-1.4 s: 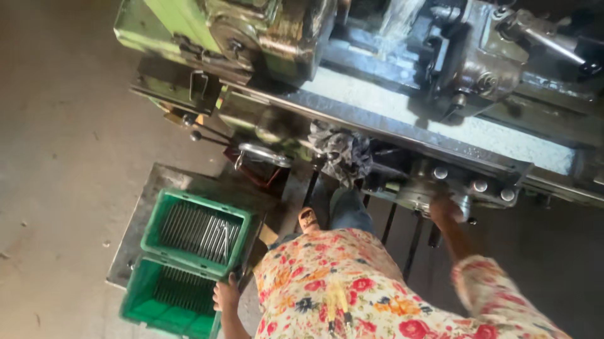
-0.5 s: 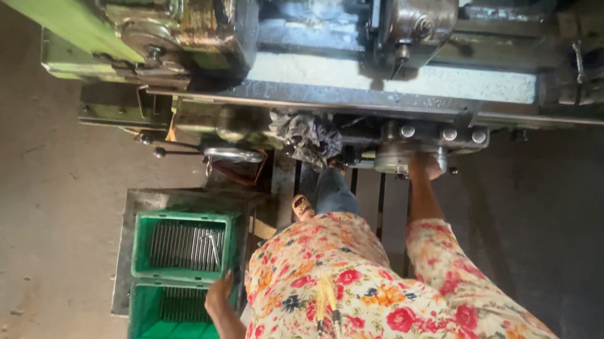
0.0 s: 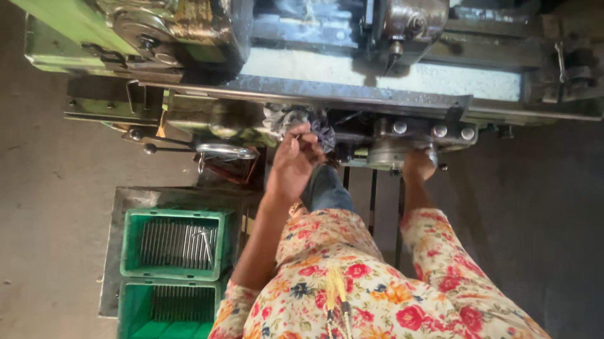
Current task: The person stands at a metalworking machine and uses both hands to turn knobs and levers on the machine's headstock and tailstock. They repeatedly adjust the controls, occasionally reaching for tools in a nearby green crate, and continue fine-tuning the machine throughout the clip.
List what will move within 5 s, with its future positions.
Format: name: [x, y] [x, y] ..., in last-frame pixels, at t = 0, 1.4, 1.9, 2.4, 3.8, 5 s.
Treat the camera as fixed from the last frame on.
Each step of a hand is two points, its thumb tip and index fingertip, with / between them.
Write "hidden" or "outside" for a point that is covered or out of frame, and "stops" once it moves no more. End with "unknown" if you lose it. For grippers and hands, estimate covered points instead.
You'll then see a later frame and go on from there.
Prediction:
left hand: [295, 141]/[306, 134] [312, 184]/[316, 174] [306, 176]/[315, 168] [291, 184]/[301, 182] [214, 253]/[219, 246] [224, 283]/[218, 277]
right hand: [412, 143]/[428, 142] [415, 147]/[423, 158] [415, 161]/[414, 165] [420, 157]/[422, 159] [333, 124]/[339, 125] [350, 89]/[358, 74]

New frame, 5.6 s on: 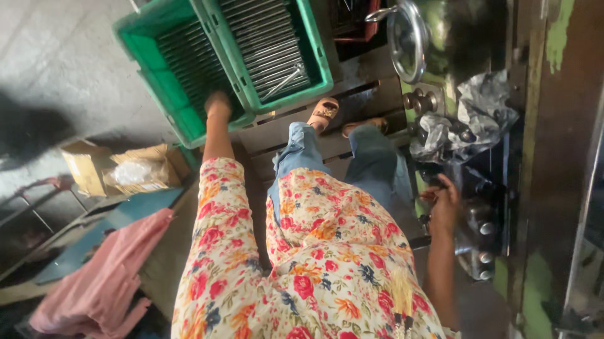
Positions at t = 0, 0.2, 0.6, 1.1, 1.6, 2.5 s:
short steel rod: hidden [215, 90] [257, 57] [517, 161] [594, 178] outside
left hand: [229, 97]/[229, 97] [221, 89]/[219, 71] [269, 53]/[261, 45] [583, 138]/[537, 154] outside/[595, 190] outside
right hand: [438, 186]/[441, 172] [420, 178]/[419, 173] [415, 153]/[414, 150] [594, 200]/outside outside outside

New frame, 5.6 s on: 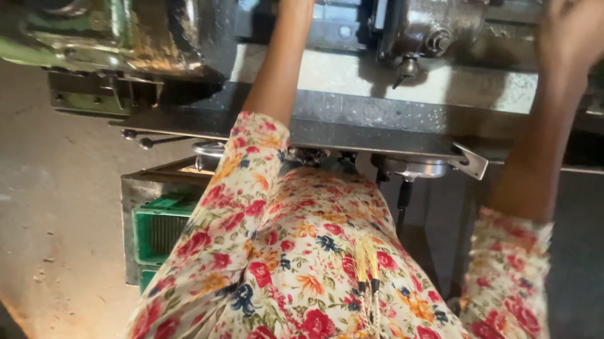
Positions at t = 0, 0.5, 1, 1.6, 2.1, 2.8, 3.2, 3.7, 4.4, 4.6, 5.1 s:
crumpled grey rag: [292, 145] [292, 145] [292, 145] [292, 145] [292, 145] [292, 145] [292, 145] [292, 145] [290, 131] [284, 131] [253, 192]
flat steel snap gauge: [470, 161] [473, 153] [371, 157] [371, 149] stops
short steel rod: hidden hidden hidden [205, 247] [205, 247] [205, 238] [205, 234] [197, 236] [200, 235] stops
right hand: [567, 10]/[564, 19] [498, 154]/[498, 155] [387, 149]/[393, 147] [402, 112]/[412, 112] [348, 198]/[353, 188] [374, 186]/[376, 182] [345, 192]/[346, 188] [348, 192]/[352, 185] [285, 101]/[295, 101] [277, 112]/[283, 103] [273, 163]/[264, 148]

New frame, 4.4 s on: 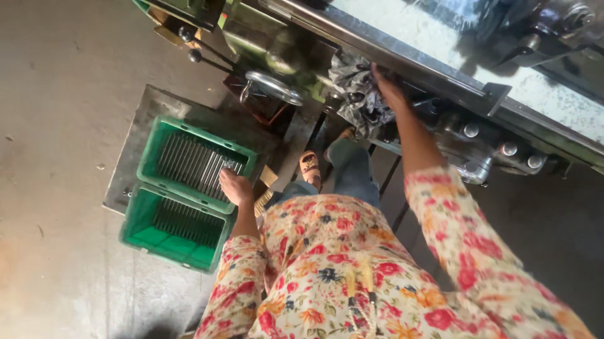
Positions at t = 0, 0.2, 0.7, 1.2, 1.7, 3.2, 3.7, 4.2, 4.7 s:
crumpled grey rag: [359, 91] [353, 89] [298, 140] [355, 77] stops
short steel rod: [229, 166] [230, 165] [230, 166] [231, 166] [231, 166] [230, 168] [231, 169] [229, 169] [242, 162]
left hand: [226, 157]/[225, 159] [224, 157]/[223, 159] [225, 162]/[224, 162] [227, 159]/[226, 161] [227, 159]/[227, 162] [226, 161]/[227, 164] [225, 162]/[223, 161] [228, 156]/[225, 162] [250, 147]/[238, 147]
right hand: [364, 60]/[369, 66] [352, 69]/[361, 63] [334, 116]/[331, 96] [386, 83]/[393, 72] [377, 173]/[375, 158] [375, 192]/[374, 187] [364, 186]/[368, 180] [365, 200]/[369, 196] [379, 186]/[380, 181]

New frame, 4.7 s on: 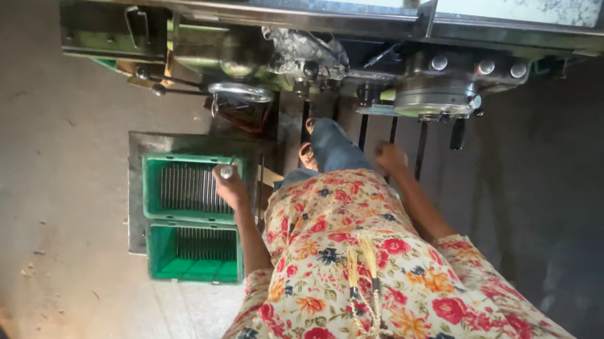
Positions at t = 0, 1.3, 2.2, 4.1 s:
short steel rod: [228, 169] [327, 63] [351, 26] hidden
left hand: [234, 154]/[224, 158] [337, 55]/[335, 73] outside/[355, 0] unknown
right hand: [373, 149]/[373, 145] [355, 58]/[355, 45] outside outside

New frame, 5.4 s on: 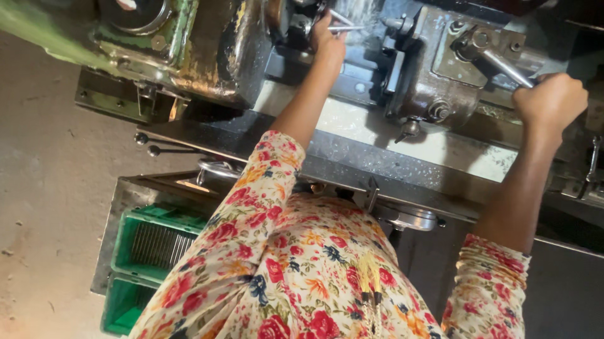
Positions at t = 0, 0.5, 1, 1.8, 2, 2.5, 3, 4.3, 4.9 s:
flat steel snap gauge: [371, 195] [371, 195] [371, 195] [385, 190] [354, 199] [355, 212] [331, 231] [311, 236] hidden
short steel rod: [342, 19] hidden hidden [341, 149] [335, 163] [333, 193] [321, 211] [294, 217] [217, 202]
right hand: [534, 94]/[537, 84] [530, 96]/[542, 93] [536, 96]/[547, 84] [410, 188]/[393, 189] [363, 196]/[364, 189] [352, 210]/[359, 208] [336, 233]/[348, 222] [307, 245]/[300, 245] [478, 186]/[477, 185]

